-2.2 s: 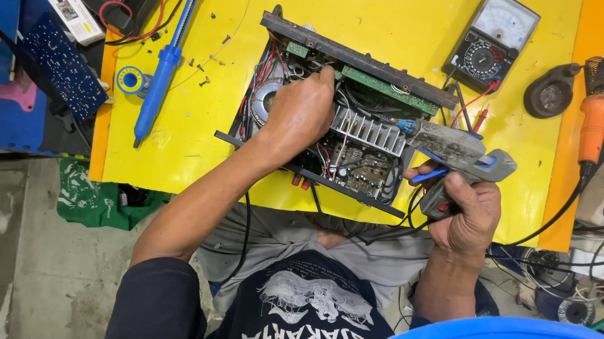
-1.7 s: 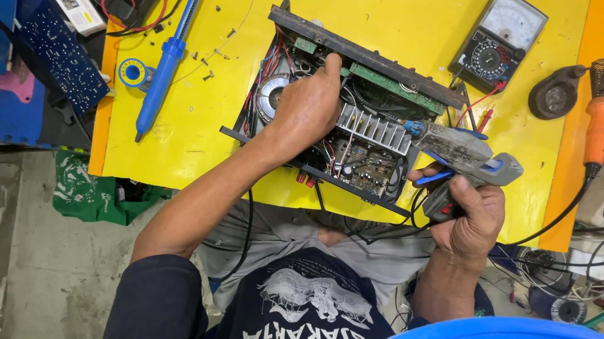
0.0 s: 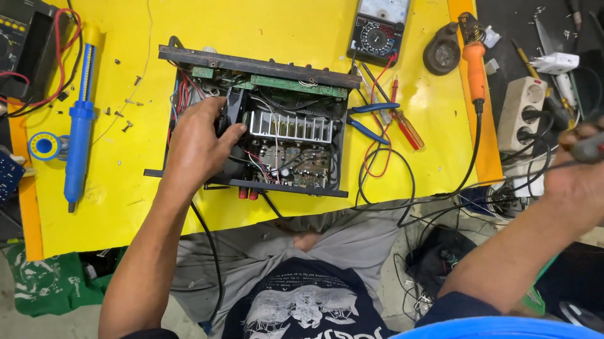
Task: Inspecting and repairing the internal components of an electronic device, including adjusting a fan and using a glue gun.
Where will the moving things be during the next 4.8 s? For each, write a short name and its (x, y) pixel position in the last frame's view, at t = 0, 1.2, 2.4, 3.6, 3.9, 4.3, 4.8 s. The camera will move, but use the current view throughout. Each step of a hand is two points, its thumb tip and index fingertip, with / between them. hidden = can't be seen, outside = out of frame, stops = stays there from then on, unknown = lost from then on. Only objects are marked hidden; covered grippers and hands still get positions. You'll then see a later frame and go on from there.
grey and blue glue gun: (590, 148) (491, 62) hidden hidden hidden hidden hidden
black cooling fan: (233, 110) (231, 113) (230, 124) (238, 126) stops
left hand: (243, 127)/(222, 100) (240, 128)/(223, 102) (205, 160)/(202, 171) (202, 160)/(198, 175) stops

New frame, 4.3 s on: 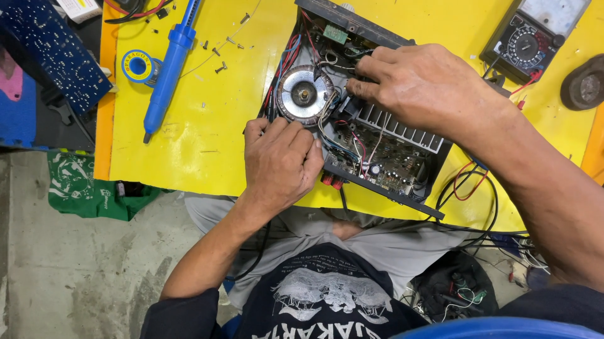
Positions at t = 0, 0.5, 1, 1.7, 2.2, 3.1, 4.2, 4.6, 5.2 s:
black cooling fan: (352, 104) (350, 106) (346, 107) (345, 109) (343, 106) (342, 107) (328, 102) (328, 115) (334, 80)
left hand: (316, 137)/(304, 153) (316, 138)/(303, 152) (305, 122)/(290, 111) (315, 120)/(302, 125) (331, 141)/(310, 155) (321, 138)/(321, 142) (344, 119)/(338, 77) (357, 130)/(347, 79) (311, 91)/(311, 56)
right hand: (381, 89)/(353, 82) (376, 98)/(338, 83) (373, 99)/(347, 88) (367, 102)/(351, 89) (363, 99)/(353, 89) (368, 101)/(350, 89) (362, 92)/(358, 90) (356, 100)/(346, 100) (483, 145)/(493, 134)

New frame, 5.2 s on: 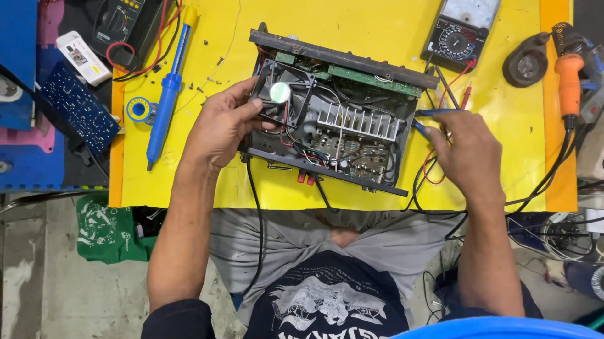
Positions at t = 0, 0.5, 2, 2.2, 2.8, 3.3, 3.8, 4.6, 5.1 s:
black cooling fan: (282, 93) (286, 95) (292, 97) (291, 98) (296, 103) (300, 104) (299, 106) (279, 108) (284, 101)
blue-handled cutting pliers: (428, 119) (428, 120) (349, 136) (349, 138) (326, 140) (324, 141) (322, 143) (306, 144) (306, 136)
left hand: (263, 103)/(263, 79) (265, 105)/(262, 80) (274, 107)/(269, 90) (274, 111)/(267, 89) (277, 116)/(274, 87) (279, 115)/(278, 88) (278, 118)/(278, 90) (286, 115)/(274, 88) (285, 104)/(270, 90)
right hand: (430, 129)/(435, 118) (420, 143)/(431, 127) (350, 151)/(355, 117) (354, 145)/(362, 132) (334, 147)/(327, 137) (332, 147)/(325, 141) (331, 149)/(323, 144) (322, 152)/(310, 142) (316, 142)/(313, 139)

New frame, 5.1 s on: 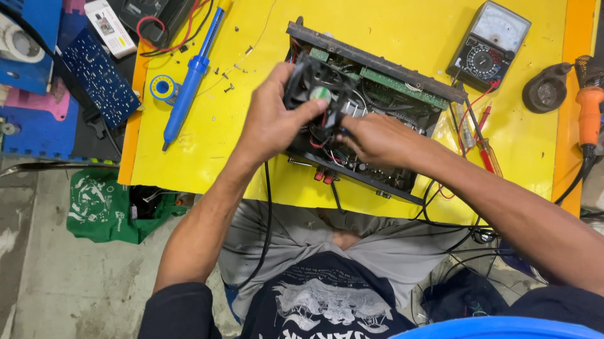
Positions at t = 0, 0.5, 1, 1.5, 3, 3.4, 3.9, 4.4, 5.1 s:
black cooling fan: (319, 95) (302, 84) (311, 90) (313, 92) (320, 90) (331, 93) (334, 90) (321, 88) (316, 88)
blue-handled cutting pliers: (342, 132) (351, 125) (343, 133) (343, 134) (428, 119) (470, 142) (453, 139) (471, 149) (471, 149)
left hand: (320, 98)/(307, 83) (306, 88)/(296, 72) (315, 94)/(304, 75) (320, 96)/(306, 75) (326, 95)/(305, 77) (330, 97)/(317, 76) (336, 93)/(327, 62) (314, 83)/(318, 68) (306, 81)/(311, 78)
right hand: (341, 141)/(337, 137) (343, 138)/(339, 123) (341, 140)/(330, 134) (341, 142)/(329, 132) (401, 119)/(404, 129) (461, 143)/(474, 142) (439, 130)/(452, 121) outside outside/(603, 139)

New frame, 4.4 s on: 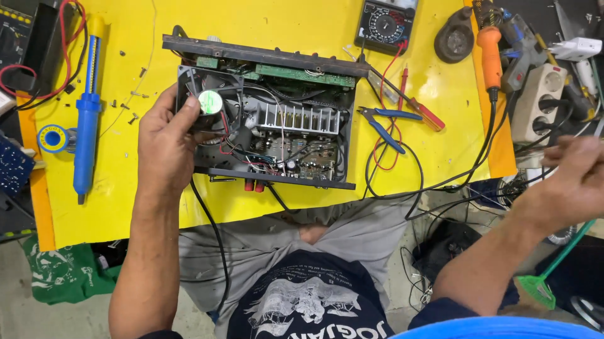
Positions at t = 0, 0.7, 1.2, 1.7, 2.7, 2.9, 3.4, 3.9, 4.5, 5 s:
grey and blue glue gun: (521, 52) (518, 82) (516, 104) (308, 115) (303, 110) (302, 111) (303, 117) (299, 122) (300, 116) (303, 113)
left hand: (196, 100)/(201, 82) (193, 99)/(201, 92) (186, 96)/(198, 88) (192, 97)/(203, 90) stops
right hand: (576, 135)/(552, 139) (529, 55)/(524, 71) (479, 143)/(509, 108) (312, 146)/(310, 141) (304, 133)/(307, 143) (304, 134)/(307, 145) (307, 141)/(310, 145) (303, 147)/(304, 144) (301, 143)/(301, 139) (303, 137)/(301, 129)

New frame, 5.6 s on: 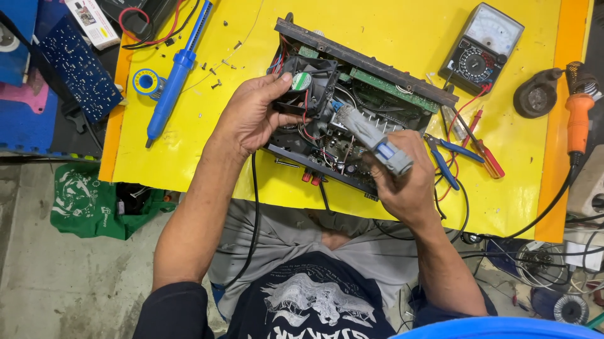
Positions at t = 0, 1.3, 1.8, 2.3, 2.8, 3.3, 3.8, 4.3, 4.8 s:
grey and blue glue gun: (372, 137) (450, 124) (447, 128) (444, 135) (452, 141) (453, 142) (451, 143) (450, 141) (448, 138)
black cooling fan: (305, 85) (318, 91) (324, 94) (329, 96) (331, 98) (335, 90) (328, 92) stops
left hand: (289, 75)/(299, 81) (327, 105)/(310, 84) (330, 108)/(314, 90) (328, 110)/(318, 95) (329, 115)/(319, 97) (342, 101)/(322, 69) (330, 105)/(316, 95) (336, 109)/(322, 86) (334, 104)/(315, 110)
right hand: (370, 152)/(377, 143) (438, 143)/(439, 119) (437, 149)/(440, 125) (436, 155)/(433, 132) (441, 162)/(429, 148) (443, 161)/(442, 132) (439, 163)/(439, 132) (438, 161)/(440, 131) (435, 158)/(439, 130)

